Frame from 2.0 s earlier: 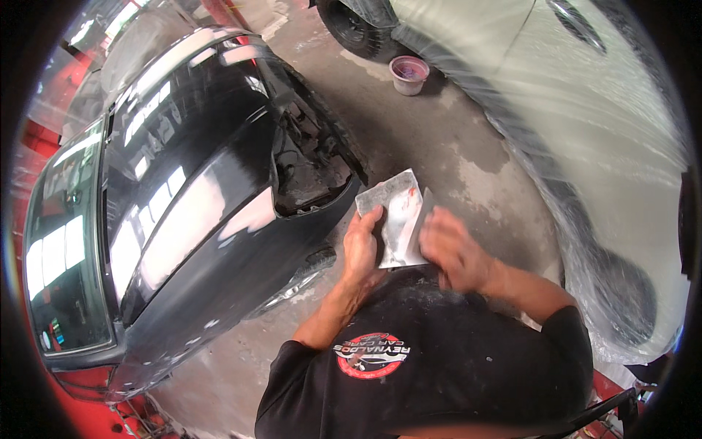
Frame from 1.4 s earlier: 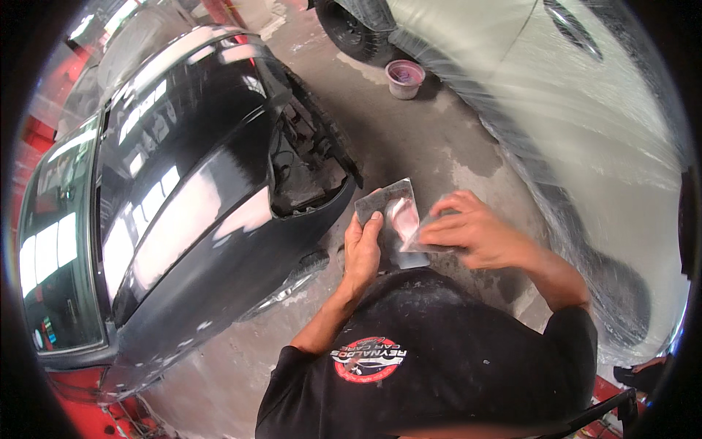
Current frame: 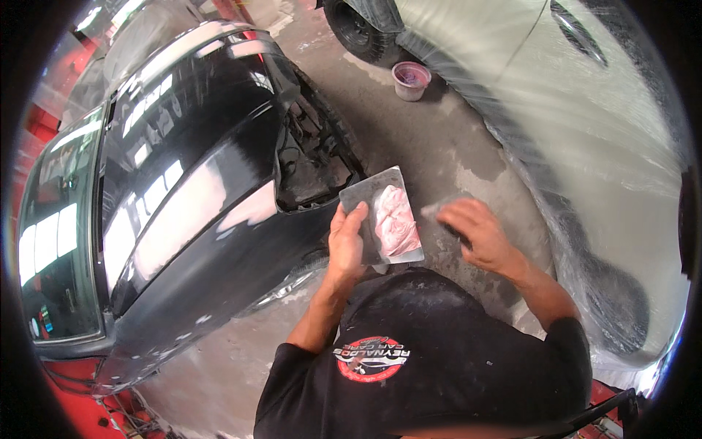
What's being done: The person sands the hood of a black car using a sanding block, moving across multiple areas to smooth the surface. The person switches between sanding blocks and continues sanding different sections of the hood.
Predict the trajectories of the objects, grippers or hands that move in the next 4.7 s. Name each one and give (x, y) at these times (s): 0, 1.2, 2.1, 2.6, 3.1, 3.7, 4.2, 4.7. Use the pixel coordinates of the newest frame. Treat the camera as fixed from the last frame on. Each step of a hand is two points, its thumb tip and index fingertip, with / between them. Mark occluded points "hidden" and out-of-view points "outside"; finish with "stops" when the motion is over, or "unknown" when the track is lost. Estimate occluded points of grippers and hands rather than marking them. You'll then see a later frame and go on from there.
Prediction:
metal mixing plate with pink filler: (383, 217) (388, 228) (385, 215) (329, 186) (392, 228) (386, 224) (396, 223) (381, 226)
flat metal filler spreader: (450, 216) (433, 229) (430, 187) (418, 233) (448, 195) (426, 235) (430, 203) (436, 218)
left hand: (359, 207)/(364, 193) (379, 216)/(381, 205) (370, 199)/(373, 177) (315, 194)/(294, 171) (375, 214)/(377, 204) (371, 212)/(380, 204) (381, 208)/(381, 188) (361, 213)/(368, 203)
right hand: (458, 237)/(442, 210) (459, 252)/(424, 241) (450, 214)/(424, 185) (425, 266)/(401, 238) (460, 224)/(440, 197) (440, 261)/(406, 244) (454, 236)/(416, 228) (436, 254)/(420, 227)

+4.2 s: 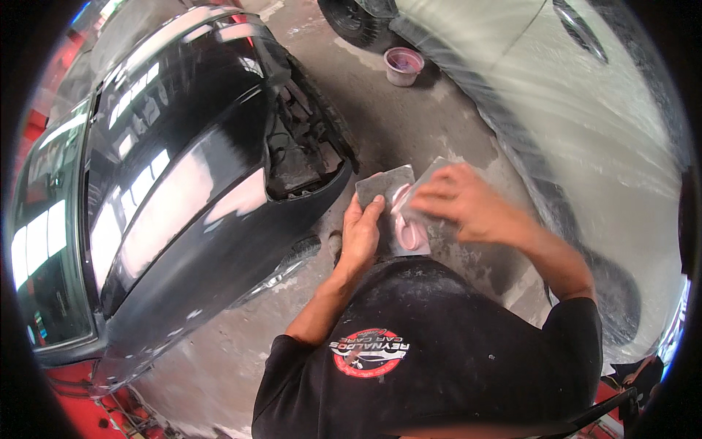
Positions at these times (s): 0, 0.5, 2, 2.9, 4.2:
metal mixing plate with pink filler: (392, 212) (376, 215) (392, 210) (413, 172) (378, 19)
flat metal filler spreader: (428, 192) (434, 207) (438, 205) (498, 203) (412, 11)
left hand: (376, 196)/(376, 175) (356, 202)/(362, 191) (375, 197)/(377, 185) (400, 156)/(404, 153) (362, 14)/(363, 13)
right hand: (452, 226)/(414, 218) (433, 244)/(417, 217) (449, 230)/(417, 206) (502, 217)/(508, 181) (425, 21)/(408, 8)

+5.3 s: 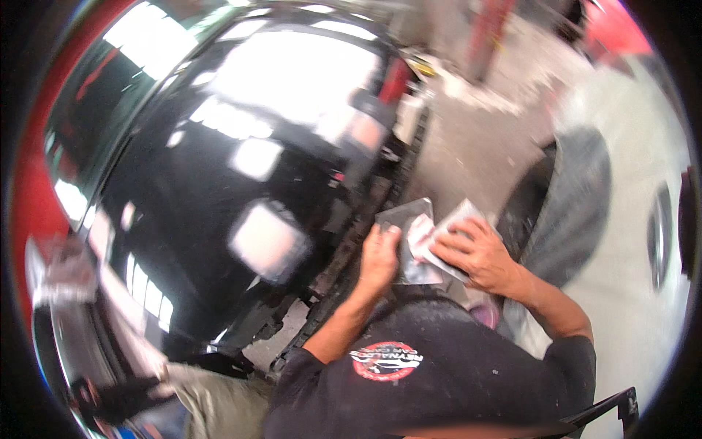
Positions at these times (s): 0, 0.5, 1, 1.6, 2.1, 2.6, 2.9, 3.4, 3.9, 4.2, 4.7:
metal mixing plate with pink filler: (409, 240) (404, 195) (448, 182) (423, 171) (417, 189) (425, 195) (449, 183) (350, 155) (295, 131) (281, 133) (281, 168)
flat metal filler spreader: (455, 239) (445, 177) (439, 130) (419, 123) (408, 141) (407, 146) (416, 131) (429, 82) (337, 101) (338, 123) (223, 80)
left hand: (395, 230)/(401, 225) (382, 187)/(388, 180) (428, 169)/(441, 164) (403, 157)/(413, 151) (393, 178)/(401, 171) (403, 186)/(413, 177) (425, 173)/(424, 164) (323, 157)/(333, 144) (275, 139)/(275, 128) (269, 141)/(269, 132) (273, 190)/(262, 182)
right hand: (461, 269)/(436, 249) (451, 198)/(439, 185) (450, 133)/(438, 133) (651, 158)/(655, 148) (637, 126)/(639, 140) (633, 123)/(623, 75) (468, 107)/(442, 107) (437, 73)/(428, 69) (351, 122)/(328, 117) (351, 143)/(327, 142) (241, 62)/(221, 75)

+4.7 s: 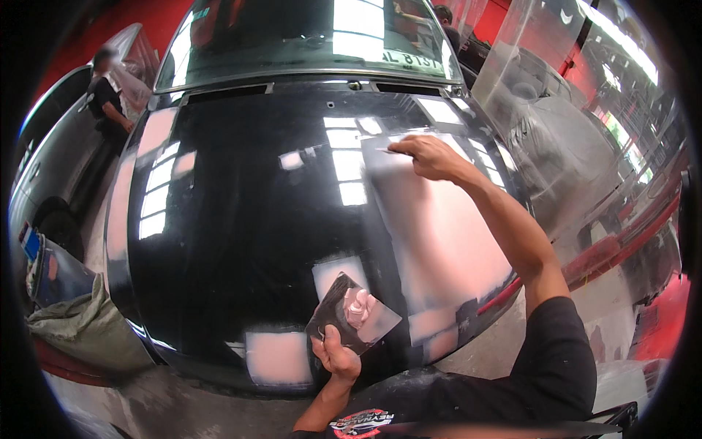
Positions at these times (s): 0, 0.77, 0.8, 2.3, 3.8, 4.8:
flat metal filler spreader: (386, 153) (381, 146) (379, 145) (376, 143) (396, 144) (482, 260)
left hand: (328, 329)/(326, 306) (331, 334)/(331, 308) (330, 335)/(330, 308) (325, 330)/(324, 305) (326, 334)/(318, 311) (312, 328)/(305, 303)
right hand: (417, 156)/(389, 146) (400, 152)/(378, 141) (395, 150)/(375, 141) (393, 148)/(370, 138) (416, 147)/(392, 137) (476, 284)/(470, 255)

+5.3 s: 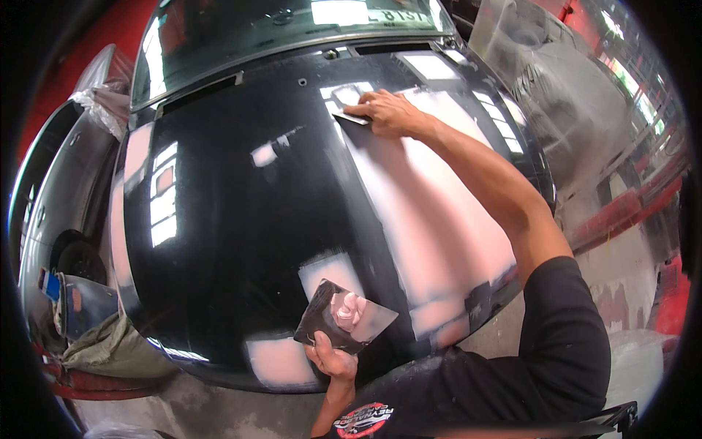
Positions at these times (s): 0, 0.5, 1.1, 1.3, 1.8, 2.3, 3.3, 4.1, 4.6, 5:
metal mixing plate with pink filler: (344, 318) (339, 320) (379, 296) (393, 295) (402, 287) (355, 324) (345, 327) (353, 328) (348, 329) (355, 324)
flat metal filler spreader: (353, 113) (426, 267) (479, 298) (456, 287) (441, 298) (419, 117) (479, 275) (364, 102) (452, 267) (490, 285)
left hand: (319, 334)/(311, 306) (310, 334)/(299, 304) (344, 289)/(358, 269) (359, 288)/(367, 266) (392, 295)/(390, 268) (329, 340)/(320, 312) (316, 342)/(304, 312) (340, 346)/(316, 319) (320, 345)/(308, 313) (321, 337)/(312, 302)
right hand: (377, 120)/(345, 111) (442, 279)/(413, 260) (468, 333)/(469, 313) (452, 323)/(440, 312) (441, 330)/(421, 316) (443, 125)/(405, 113) (476, 291)/(464, 273) (383, 114)/(363, 105) (462, 282)/(439, 263) (488, 308)/(476, 275)

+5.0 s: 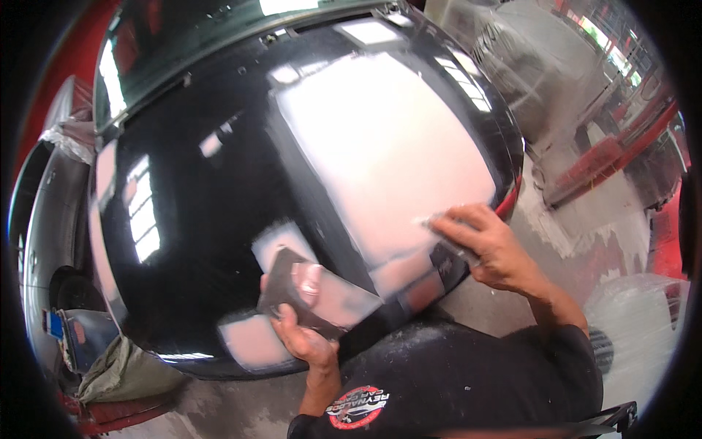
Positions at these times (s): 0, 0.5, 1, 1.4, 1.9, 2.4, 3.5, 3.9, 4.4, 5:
metal mixing plate with pink filler: (316, 294) (320, 287) (335, 312) (326, 311) (362, 277) (345, 299) (336, 303) (357, 268) (395, 228) (332, 267)
flat metal filler spreader: (452, 235) (401, 132) (331, 70) (436, 187) (447, 247) (345, 83) (452, 256) (422, 293) (475, 218) (465, 187)
left hand: (282, 311)/(272, 277) (280, 297)/(280, 266) (293, 300)/(304, 287) (283, 297)/(299, 282) (321, 271)/(336, 251) (310, 294)/(314, 270) (301, 300)/(309, 275) (328, 267)/(340, 252) (369, 231)/(367, 210) (324, 319)/(294, 283)
right hand: (455, 261)/(432, 226) (408, 158)/(384, 135) (350, 73)/(326, 68) (445, 206)/(423, 185) (461, 288)/(447, 262) (352, 92)/(326, 81) (471, 270)/(436, 254) (422, 321)/(404, 316) (475, 244)/(469, 223) (483, 205)/(461, 191)

